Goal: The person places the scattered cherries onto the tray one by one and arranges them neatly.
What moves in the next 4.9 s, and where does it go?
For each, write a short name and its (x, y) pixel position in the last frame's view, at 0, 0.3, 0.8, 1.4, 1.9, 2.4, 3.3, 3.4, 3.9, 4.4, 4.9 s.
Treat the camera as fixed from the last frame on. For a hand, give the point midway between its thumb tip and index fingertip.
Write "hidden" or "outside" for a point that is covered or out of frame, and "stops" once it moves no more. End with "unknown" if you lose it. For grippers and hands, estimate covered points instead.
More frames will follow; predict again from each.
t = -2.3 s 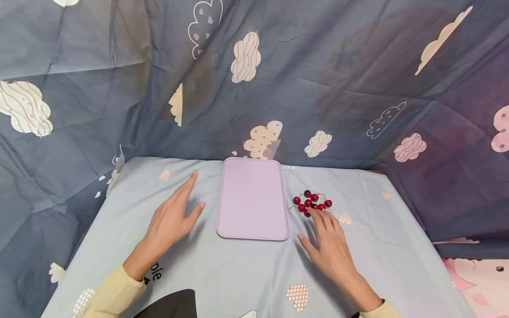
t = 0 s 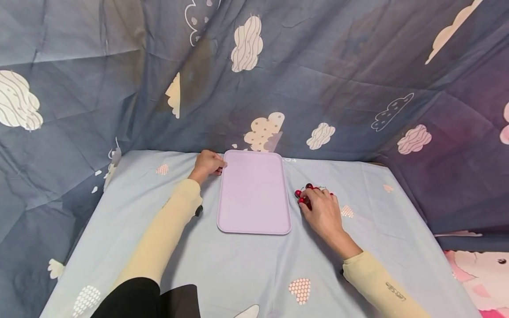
red cherry: (302, 200) (299, 192) (274, 179) (259, 164) (254, 160) stops
right hand: (309, 200) (305, 193) (282, 179) (266, 165) (262, 160) (258, 160) (265, 154) (270, 153) (297, 172) (310, 189) (307, 193)

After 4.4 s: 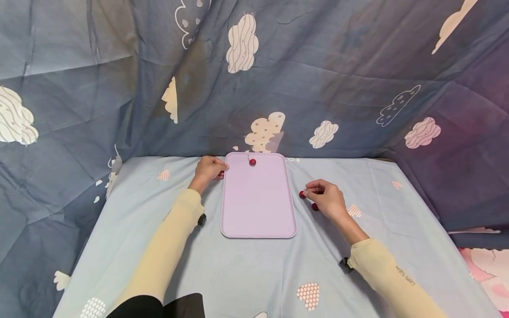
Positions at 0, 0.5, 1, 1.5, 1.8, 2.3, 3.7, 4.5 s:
red cherry: (302, 194) (302, 194) (302, 194) (289, 181) (276, 171) (263, 162) (258, 163) (260, 164)
right hand: (314, 189) (311, 194) (310, 194) (298, 181) (285, 172) (273, 163) (267, 163) (293, 157)

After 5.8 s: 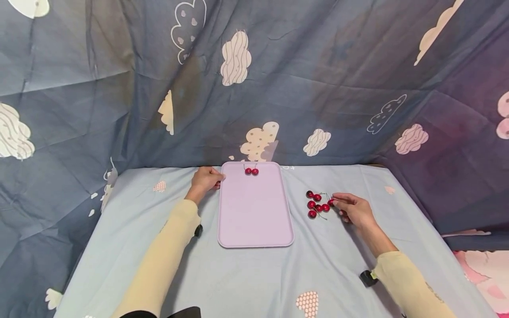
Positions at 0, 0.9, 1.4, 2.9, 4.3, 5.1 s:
red cherry: (332, 202) (332, 201) (305, 182) (263, 171) stops
right hand: (342, 198) (340, 197) (313, 181) (272, 170) (284, 164) (337, 196)

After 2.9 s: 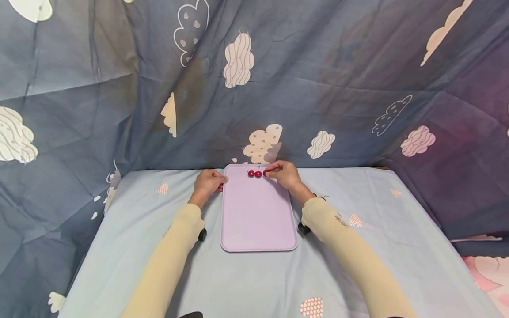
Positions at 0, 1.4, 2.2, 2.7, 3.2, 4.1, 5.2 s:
red cherry: (329, 211) (329, 211) (329, 211) (329, 210) (328, 210) (323, 199) (257, 186)
right hand: (276, 172) (288, 166) (341, 199) (341, 209) (337, 209) (331, 198) (265, 186)

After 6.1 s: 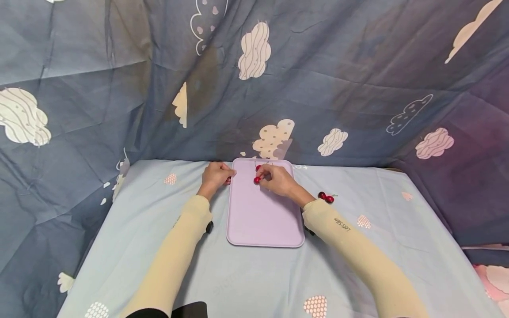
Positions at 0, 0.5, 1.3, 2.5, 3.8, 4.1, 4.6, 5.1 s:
red cherry: (329, 200) (329, 200) hidden (329, 199) (325, 189) (301, 185) (277, 180) (267, 181)
right hand: (268, 180) (271, 179) (326, 183) (339, 198) (334, 189) (310, 185) (286, 180) (276, 181)

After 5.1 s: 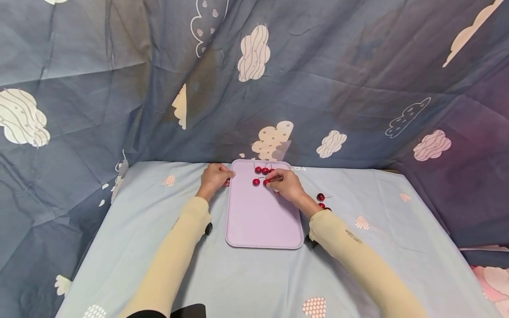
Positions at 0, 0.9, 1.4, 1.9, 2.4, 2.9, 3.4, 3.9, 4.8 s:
dark red cherry: (321, 197) (321, 197) (321, 197) (321, 197) (321, 197) (320, 197) (320, 196) (310, 183) (276, 184)
right hand: (275, 182) (273, 181) (292, 176) (330, 184) (334, 193) (330, 194) (327, 195) (317, 183) (286, 184)

